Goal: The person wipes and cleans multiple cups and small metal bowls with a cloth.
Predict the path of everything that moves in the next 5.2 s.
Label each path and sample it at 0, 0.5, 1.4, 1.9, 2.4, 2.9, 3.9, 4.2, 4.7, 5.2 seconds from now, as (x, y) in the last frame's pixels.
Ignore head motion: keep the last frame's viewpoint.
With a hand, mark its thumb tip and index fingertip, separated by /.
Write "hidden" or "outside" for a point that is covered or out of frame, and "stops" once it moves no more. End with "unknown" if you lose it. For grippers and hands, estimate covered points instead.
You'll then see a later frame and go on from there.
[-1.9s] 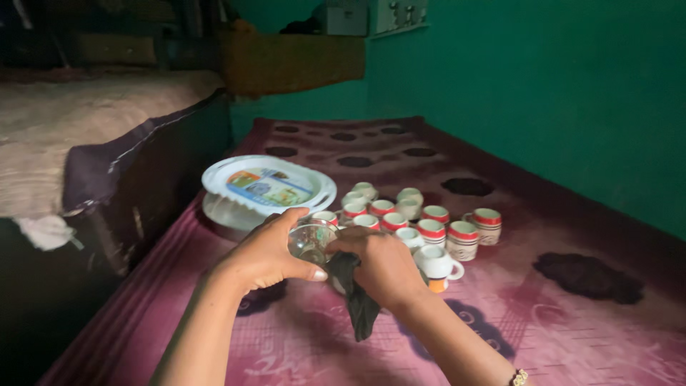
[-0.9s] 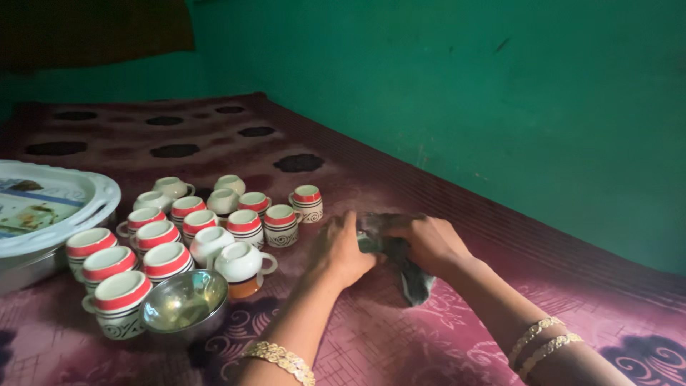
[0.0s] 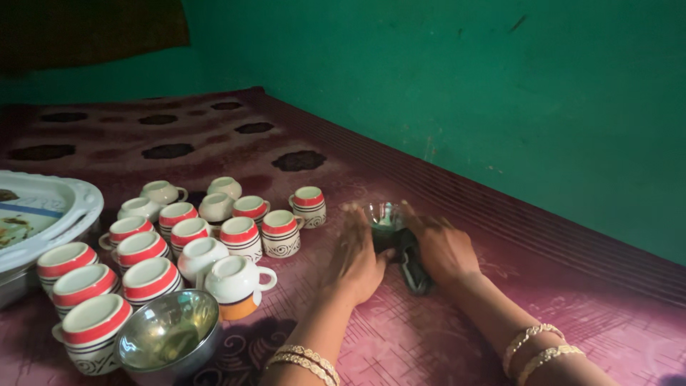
small clear glass bowl: (168, 330) (168, 330) (168, 330) (384, 259) (380, 259) (381, 262) (386, 265) (386, 264) (386, 260) (382, 245)
dark grey-green cloth: (411, 258) (420, 266) (432, 278) (422, 235) (414, 266) (421, 266) (407, 269) (409, 265) (408, 262) (424, 233)
left hand: (389, 251)/(353, 205) (397, 278)/(368, 236) (399, 269)/(373, 227) (396, 261)/(381, 270) (391, 273)/(376, 273) (385, 270)/(378, 273) (368, 265)/(371, 260) (366, 271)/(366, 266) (351, 275)/(363, 273) (389, 236)/(380, 246)
right hand: (423, 238)/(403, 207) (425, 265)/(413, 227) (433, 263)/(441, 237) (436, 225)/(437, 198) (419, 254)/(410, 209) (434, 262)/(411, 234) (417, 297)/(391, 226) (416, 278)/(395, 230) (414, 274)/(394, 228) (426, 245)/(409, 200)

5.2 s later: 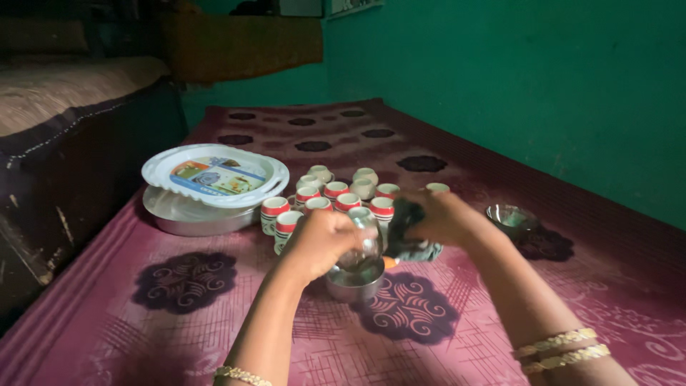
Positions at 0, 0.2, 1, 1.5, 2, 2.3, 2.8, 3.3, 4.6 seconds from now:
small clear glass bowl: (359, 244) (337, 219) (316, 215) (315, 214) (316, 216) (332, 217) (358, 217) (327, 192) (317, 211)
dark grey-green cloth: (408, 231) (397, 196) (347, 215) (322, 199) (324, 208) (343, 216) (368, 228) (335, 199) (348, 223)
left hand: (373, 234)/(364, 245) (328, 187)/(333, 198) (277, 186)/(304, 179) (294, 181)/(320, 191) (296, 180)/(312, 191) (281, 176)/(304, 178) (358, 180)/(339, 169) (314, 183)/(314, 182) (273, 176)/(292, 215)
right hand: (411, 242)/(393, 198) (406, 206)/(407, 151) (336, 193)/(330, 192) (301, 193)/(304, 177) (330, 183)/(331, 188) (289, 219)/(283, 195) (372, 192)/(349, 201) (343, 173)/(340, 166) (357, 185)/(339, 194)

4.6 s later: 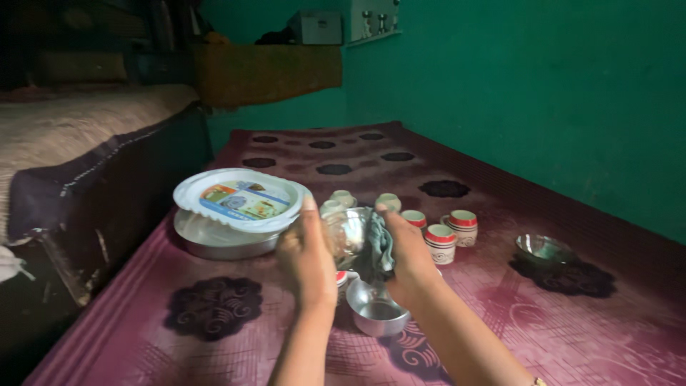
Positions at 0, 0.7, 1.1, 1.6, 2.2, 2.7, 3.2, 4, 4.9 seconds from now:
small clear glass bowl: (347, 237) (349, 234) (350, 233) (352, 233) (364, 226) (341, 232) (341, 242) (325, 251) (328, 248)
dark grey-green cloth: (377, 249) (374, 249) (374, 251) (374, 254) (386, 234) (373, 268) (346, 231) (326, 241) (353, 252)
left hand: (306, 202)/(323, 240) (309, 194)/(336, 213) (321, 203)/(327, 224) (309, 198)/(332, 228) (345, 187)/(341, 215) (297, 217)/(350, 211) (318, 208)/(353, 215) (313, 204)/(335, 223) (333, 222)/(337, 214)
right hand: (387, 211)/(369, 220) (385, 201)/(370, 217) (347, 218)/(349, 212) (382, 209)/(363, 215) (390, 192)/(377, 210) (379, 222)/(379, 218) (358, 212)/(353, 188) (335, 276)/(315, 246) (360, 232)/(345, 229)

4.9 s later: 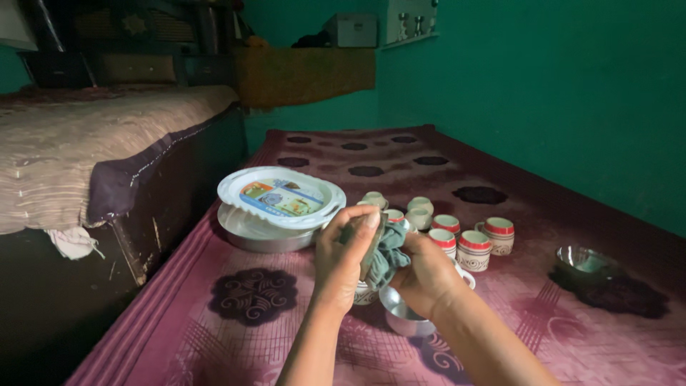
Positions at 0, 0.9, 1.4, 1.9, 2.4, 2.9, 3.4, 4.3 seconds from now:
small clear glass bowl: (367, 244) (371, 243) (377, 225) (379, 235) (364, 240) (358, 247) (353, 254) (356, 235)
dark grey-green cloth: (388, 251) (383, 260) (387, 229) (383, 240) (369, 246) (363, 255) (358, 264) (360, 249)
left hand: (373, 220)/(376, 213) (368, 202)/(384, 216) (381, 206)/(377, 201) (360, 211)/(374, 210) (349, 202)/(364, 217) (361, 216)/(366, 229) (346, 215)/(361, 229) (342, 194)/(354, 209)
right hand: (396, 231)/(381, 227) (363, 284)/(378, 240) (397, 224)/(386, 235) (397, 219)/(386, 223) (363, 268)/(370, 244) (381, 235)/(364, 256) (358, 275)/(373, 265) (351, 272)/(358, 252)

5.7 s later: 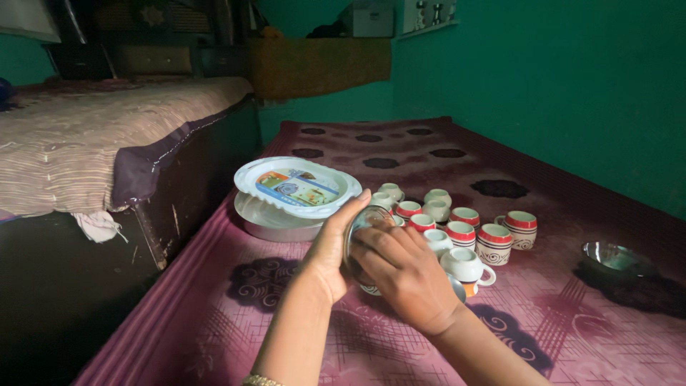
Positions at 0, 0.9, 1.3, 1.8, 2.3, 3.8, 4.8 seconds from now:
small clear glass bowl: (368, 238) (358, 240) (369, 247) (375, 251) (380, 240) (367, 228) (367, 226)
dark grey-green cloth: (370, 227) (396, 238) (398, 216) (414, 253) (421, 279) (409, 232) (418, 253)
left hand: (363, 192)/(382, 217) (352, 189)/(370, 202) (361, 194)/(380, 208) (376, 205)/(367, 194) (369, 197)/(391, 210) (361, 205)/(363, 203) (360, 199)/(365, 201)
right hand: (362, 273)/(351, 249) (412, 212)/(385, 213) (389, 221)/(398, 191) (391, 229)/(398, 215) (403, 248)/(393, 248) (395, 228)/(396, 210) (401, 233)/(402, 220)

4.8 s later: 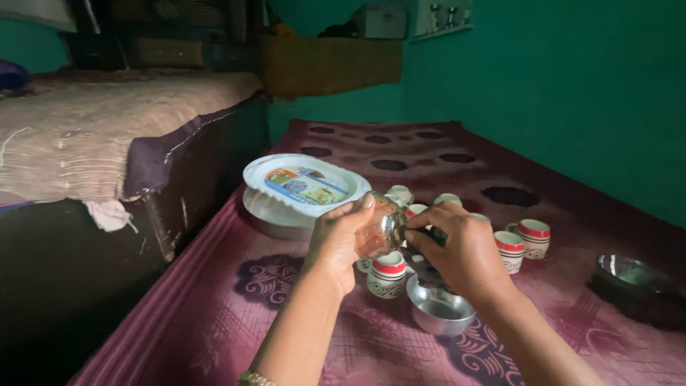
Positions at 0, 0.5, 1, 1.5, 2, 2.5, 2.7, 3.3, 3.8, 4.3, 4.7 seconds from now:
small clear glass bowl: (377, 226) (386, 226) (380, 234) (390, 237) (384, 230) (408, 231) (418, 232) (415, 234) (439, 246) (435, 246) (432, 246)
dark grey-green cloth: (429, 255) (430, 248) (423, 253) (422, 256) (421, 250) (407, 214) (426, 223) (433, 211) (449, 234) (422, 208) (460, 248)
left hand: (371, 199)/(376, 201) (381, 195)/(381, 200) (375, 204)/(377, 203) (385, 206)/(391, 208) (377, 197)/(390, 204) (393, 222)/(407, 218) (416, 214)/(435, 220) (408, 231)/(428, 224) (441, 226)/(445, 238) (407, 221)/(416, 224) (429, 224)/(446, 229)
right hand: (412, 234)/(413, 221) (424, 228)/(427, 215) (414, 233)/(417, 221) (413, 227)/(416, 216) (409, 227)/(414, 220) (397, 257)/(411, 211) (434, 223)/(428, 199) (437, 209)/(439, 211) (462, 202)/(455, 211) (419, 224)/(424, 197) (463, 201)/(441, 221)

